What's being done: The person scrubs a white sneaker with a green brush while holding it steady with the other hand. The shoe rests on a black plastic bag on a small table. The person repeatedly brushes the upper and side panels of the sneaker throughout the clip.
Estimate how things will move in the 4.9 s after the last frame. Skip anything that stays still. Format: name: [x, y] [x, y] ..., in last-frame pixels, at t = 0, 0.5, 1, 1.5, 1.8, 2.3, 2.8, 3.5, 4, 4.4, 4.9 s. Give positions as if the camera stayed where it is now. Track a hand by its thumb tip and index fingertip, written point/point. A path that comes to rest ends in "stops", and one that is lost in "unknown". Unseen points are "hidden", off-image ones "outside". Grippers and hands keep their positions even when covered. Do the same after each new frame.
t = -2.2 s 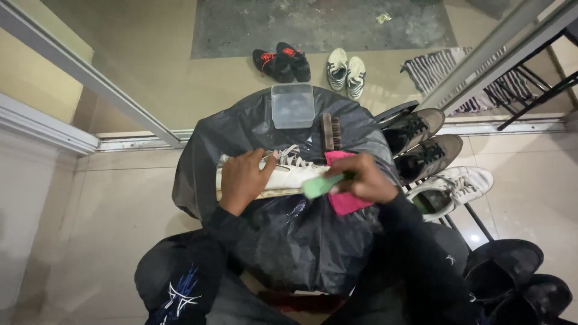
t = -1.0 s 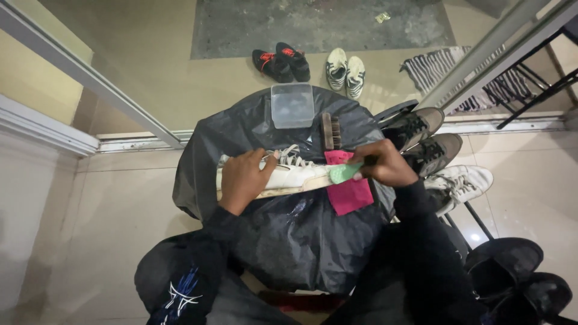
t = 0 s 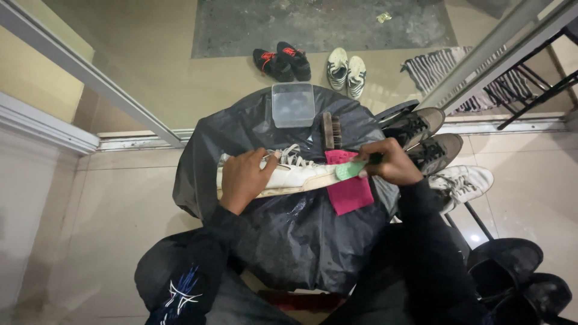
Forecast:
green scrub brush: [350, 169] [332, 179] [346, 168] [310, 183] [308, 180] [320, 178] [322, 178] [324, 179] [327, 170] [328, 175] [334, 179]
right hand: [357, 173]/[355, 163] [338, 185]/[335, 172] [353, 174]/[350, 163] [315, 190]/[313, 175] [312, 187]/[309, 171] [327, 183]/[324, 171] [330, 183]/[327, 171] [338, 179]/[328, 168] [332, 178]/[329, 167] [333, 181]/[330, 168] [342, 183]/[338, 172]

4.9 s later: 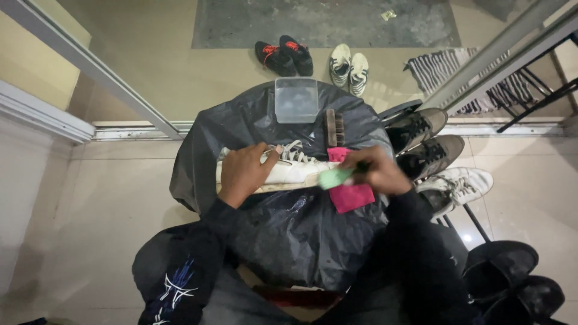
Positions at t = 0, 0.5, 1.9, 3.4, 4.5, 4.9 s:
green scrub brush: [336, 177] [349, 166] [334, 171] [334, 171] [335, 171] [343, 169]
right hand: [344, 181]/[340, 171] [357, 171]/[352, 160] [339, 178]/[336, 164] [341, 177]/[337, 166] [341, 178]/[337, 165] [352, 174]/[348, 164]

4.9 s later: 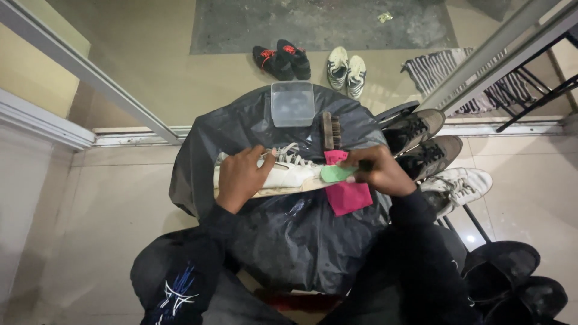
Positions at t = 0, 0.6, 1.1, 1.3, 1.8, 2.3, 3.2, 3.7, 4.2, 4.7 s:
green scrub brush: [339, 172] [348, 161] [340, 166] [336, 170] [345, 164] [334, 168] [338, 166] [343, 167] [338, 170] [330, 171]
right hand: [348, 177]/[343, 167] [355, 168]/[352, 158] [352, 172]/[344, 163] [345, 176]/[340, 164] [354, 168]/[348, 158] [349, 173]/[337, 163] [352, 170]/[345, 167] [352, 173]/[348, 163] [349, 175]/[343, 163] [336, 176]/[332, 164]

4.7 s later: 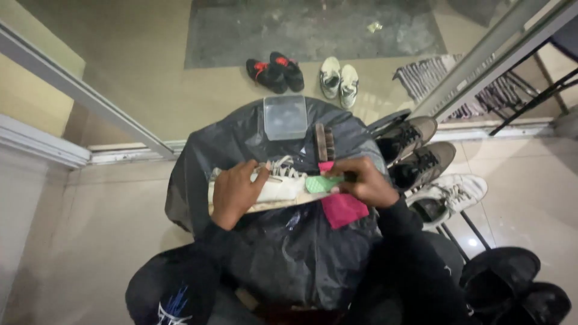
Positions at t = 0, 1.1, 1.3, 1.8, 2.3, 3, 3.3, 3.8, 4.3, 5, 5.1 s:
green scrub brush: [324, 183] [328, 184] [338, 178] [322, 183] [332, 181] [328, 184] [328, 182] [336, 178] [337, 177] [329, 180] [331, 182]
right hand: [330, 189]/[326, 176] [343, 188]/[335, 180] [352, 182]/[342, 175] [328, 190]/[323, 179] [343, 185]/[334, 176] [336, 188]/[331, 178] [332, 189]/[330, 176] [342, 184]/[341, 174] [344, 182]/[340, 174] [333, 187]/[329, 177] [337, 187]/[333, 177]

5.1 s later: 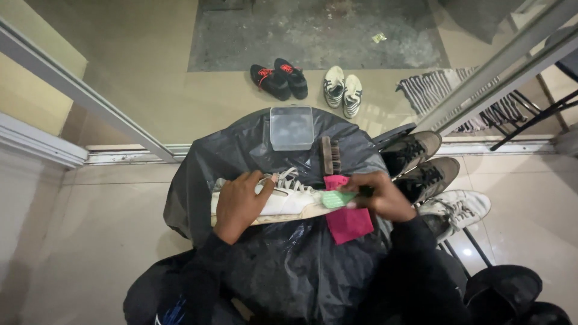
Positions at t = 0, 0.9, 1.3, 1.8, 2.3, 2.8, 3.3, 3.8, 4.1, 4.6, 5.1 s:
green scrub brush: [339, 198] [333, 198] [331, 197] [333, 199] [341, 194] [328, 200] [346, 194] [327, 199] [338, 195] [326, 201] [345, 193]
right hand: [344, 204]/[341, 193] [339, 205]/[336, 193] [346, 201]/[335, 191] [345, 205]/[335, 192] [348, 201]/[347, 192] [332, 209]/[329, 198] [351, 202]/[348, 190] [331, 207]/[327, 195] [341, 202]/[339, 192] [330, 211]/[327, 197] [351, 200]/[346, 190]

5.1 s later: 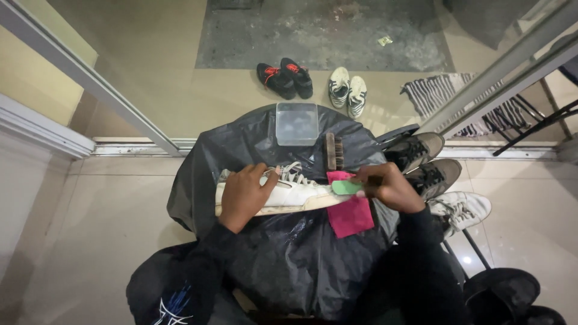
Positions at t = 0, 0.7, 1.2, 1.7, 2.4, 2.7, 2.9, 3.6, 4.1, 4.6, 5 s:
green scrub brush: [348, 187] [346, 187] [327, 193] [329, 194] [318, 196] [320, 195] [344, 190] [345, 191] [341, 189] [332, 195] [339, 193]
right hand: [353, 193]/[349, 184] [354, 194]/[349, 185] [333, 201]/[328, 189] [341, 199]/[332, 188] [325, 203]/[320, 188] [323, 204]/[322, 191] [352, 196]/[346, 184] [352, 198]/[347, 186] [348, 195]/[345, 185] [339, 202]/[333, 189] [349, 198]/[342, 190]

